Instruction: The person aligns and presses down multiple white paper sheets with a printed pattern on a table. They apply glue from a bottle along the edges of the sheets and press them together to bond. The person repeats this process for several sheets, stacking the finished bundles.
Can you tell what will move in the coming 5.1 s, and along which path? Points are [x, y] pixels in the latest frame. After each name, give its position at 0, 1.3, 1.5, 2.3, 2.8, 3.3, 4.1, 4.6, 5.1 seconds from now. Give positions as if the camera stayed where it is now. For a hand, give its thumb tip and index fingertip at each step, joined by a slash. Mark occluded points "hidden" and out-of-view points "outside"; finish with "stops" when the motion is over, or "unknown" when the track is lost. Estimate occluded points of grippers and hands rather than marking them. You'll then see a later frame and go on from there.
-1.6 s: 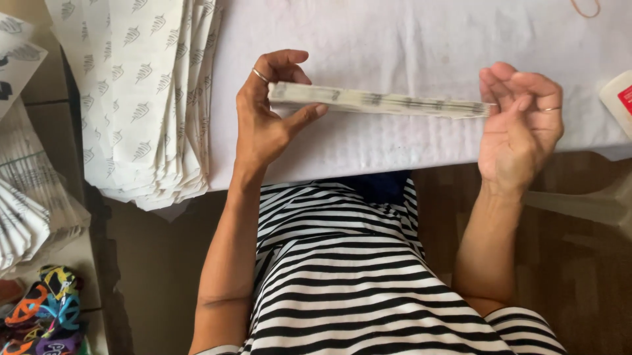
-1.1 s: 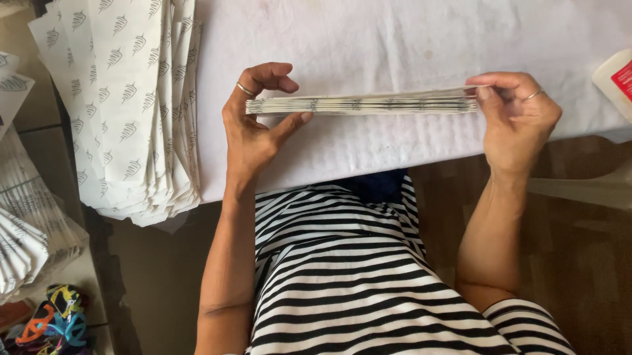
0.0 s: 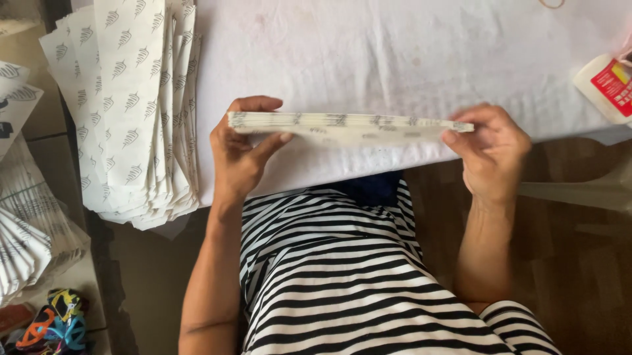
bundle of printed paper sleeves: [351, 126] [445, 295] [448, 264] hidden hidden hidden hidden hidden hidden
tapered printed paper sleeve: hidden hidden hidden hidden [143, 65] [324, 57] [351, 78] [356, 88] [358, 89]
tapered printed paper sleeve: hidden hidden hidden hidden hidden [266, 51] [282, 98] stops
tapered printed paper sleeve: hidden hidden hidden hidden hidden [209, 51] [269, 94] stops
left hand: [294, 135]/[277, 107] [436, 308]/[431, 291] [425, 300]/[425, 287] [252, 94]/[214, 47] [131, 116]/[101, 88] [286, 100]/[239, 71] [365, 174]/[360, 152] [369, 168]/[365, 166] [362, 167]/[363, 160]
right hand: [442, 131]/[462, 122] [528, 255]/[480, 212] [463, 263]/[454, 241] unknown

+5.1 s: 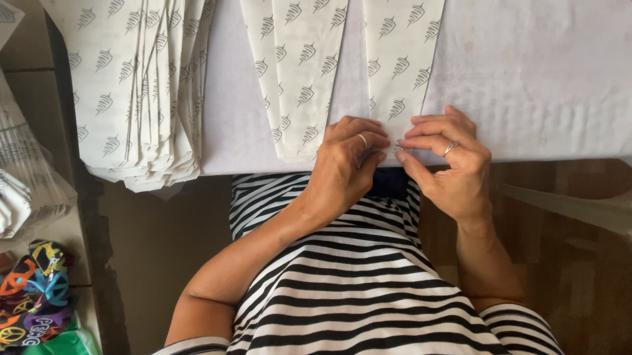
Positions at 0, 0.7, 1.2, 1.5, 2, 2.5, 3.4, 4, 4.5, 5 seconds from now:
tapered printed paper sleeve: [400, 64] [464, 40] [508, 59] [508, 59] [508, 59] [521, 51] outside [620, 67] stops
tapered printed paper sleeve: [308, 64] [340, 44] [416, 53] [411, 56] [407, 64] [419, 49] [563, 55] [561, 60] stops
tapered printed paper sleeve: [264, 64] [264, 64] [264, 64] [264, 64] [264, 64] [264, 64] [264, 64] [309, 28] [360, 47] [376, 57]
left hand: [382, 153]/[385, 146] [330, 137]/[356, 95] [402, 163]/[397, 145] [400, 161]/[394, 156] [401, 150]/[392, 146] [398, 152]/[416, 123] [528, 144]/[553, 121] [302, 112]/[320, 81] [369, 152]/[371, 142] [373, 162]/[369, 157]
right hand: [396, 151]/[403, 146] [442, 149]/[441, 130] [397, 164]/[408, 146] [406, 161]/[412, 154] [405, 149]/[417, 150] [475, 139]/[480, 124] [604, 134]/[598, 121] [573, 137]/[568, 131] [370, 163]/[378, 149] [379, 162]/[386, 157]

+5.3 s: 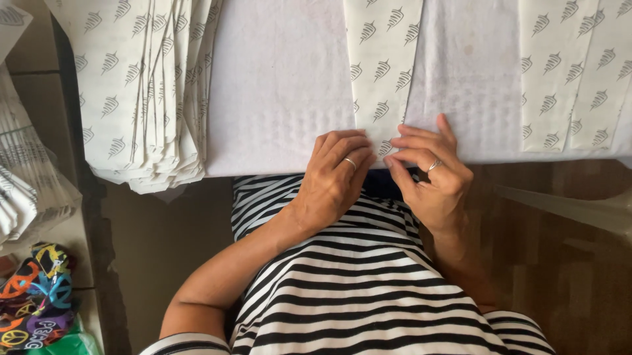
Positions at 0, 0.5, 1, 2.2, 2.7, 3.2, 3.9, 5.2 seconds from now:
tapered printed paper sleeve: [382, 64] [389, 58] [512, 53] [518, 63] stops
tapered printed paper sleeve: hidden hidden hidden [353, 42] [408, 64] [600, 30] hidden hidden
tapered printed paper sleeve: hidden hidden hidden hidden [306, 44] [302, 41] [428, 53] [438, 58]
few loose printed paper sleeves: hidden hidden hidden [255, 69] [229, 71] [233, 69] [265, 68] [265, 68]
left hand: [375, 153]/[371, 152] [366, 155]/[379, 134] [474, 143]/[491, 122] [365, 96]/[367, 63] [282, 111]/[297, 54] [313, 60]/[338, 19] [416, 161]/[419, 141] [411, 145]/[430, 125]
right hand: [383, 154]/[394, 157] [411, 150]/[410, 145] [548, 147]/[550, 135] [354, 164]/[356, 142] [404, 158]/[403, 145] outside [413, 164]/[428, 137] [517, 143]/[515, 128]

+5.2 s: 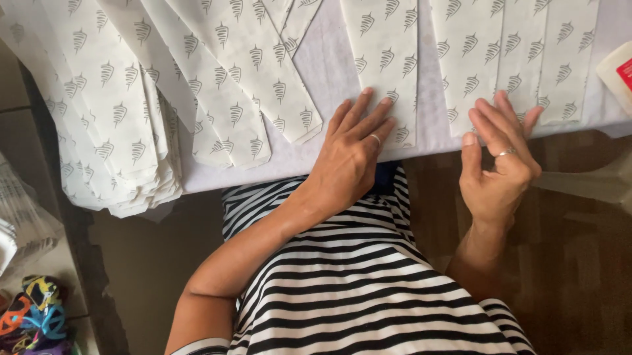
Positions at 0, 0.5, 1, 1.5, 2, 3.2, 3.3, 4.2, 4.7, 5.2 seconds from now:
tapered printed paper sleeve: [385, 54] [414, 51] [407, 55] stops
tapered printed paper sleeve: [267, 64] [267, 64] [305, 52] [353, 58] [352, 68] [339, 68] stops
few loose printed paper sleeves: [212, 84] [212, 84] [212, 84] [212, 84] [212, 84] [217, 69] [225, 66] [240, 68] [114, 106] [103, 118]
left hand: [375, 141]/[392, 120] [400, 139]/[418, 116] [320, 134]/[332, 97] [373, 151]/[364, 134] [368, 158]/[362, 153] [271, 92]/[176, 74] [279, 98]/[203, 67] [235, 104]/[181, 45] [60, 111]/[52, 103] [232, 72]/[187, 34]
right hand: [475, 129]/[471, 114] [468, 131]/[461, 120] [411, 135]/[404, 126] [398, 148]/[400, 128] [370, 157]/[375, 153] [378, 149]/[369, 147] [378, 148]/[369, 146] [376, 148]/[368, 145] [376, 148]/[367, 146] [375, 147]/[364, 142]

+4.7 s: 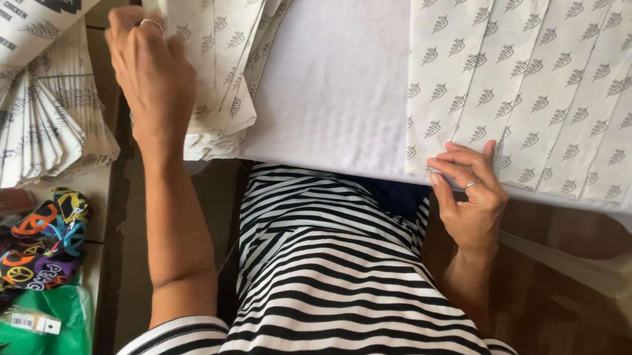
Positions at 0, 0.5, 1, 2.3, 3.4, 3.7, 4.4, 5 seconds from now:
tapered printed paper sleeve: hidden [363, 71] [396, 72] [389, 86] stops
tapered printed paper sleeve: hidden hidden hidden hidden [292, 51] [350, 64] [344, 76] [345, 76]
left hand: [166, 43]/[163, 34] [340, 59]/[325, 13] [387, 118]/[387, 111] [357, 152]/[370, 150] [299, 95]/[292, 85] [328, 140]/[355, 117] [326, 163]/[324, 158] [305, 144]/[323, 150]
right hand: [437, 168]/[431, 164] [437, 167]/[429, 160] [434, 168]/[427, 156] [388, 160]/[386, 161] [393, 160]/[387, 161] [394, 160]/[382, 155] [332, 164]/[340, 159] [341, 154]/[346, 158]

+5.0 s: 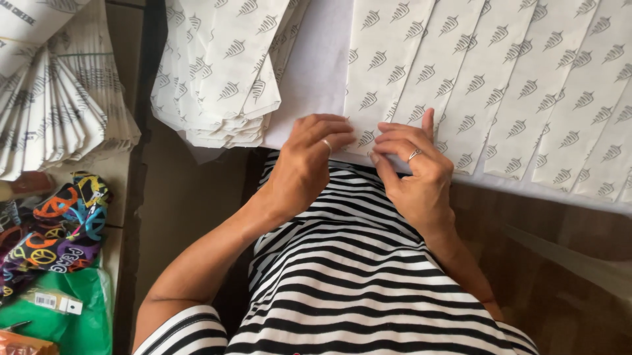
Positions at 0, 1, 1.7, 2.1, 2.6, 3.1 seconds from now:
tapered printed paper sleeve: hidden [337, 35] [329, 56] [326, 57] [322, 67] [307, 76]
left hand: [335, 137]/[354, 144] [364, 135]/[326, 77] [317, 143]/[319, 129] [306, 144]/[309, 140] [301, 135]/[310, 134] [293, 138]/[301, 131]
right hand: [371, 148]/[377, 152] [377, 148]/[375, 152] [349, 149]/[347, 144] [316, 147]/[324, 145] [325, 147]/[332, 149] [319, 143]/[321, 145]

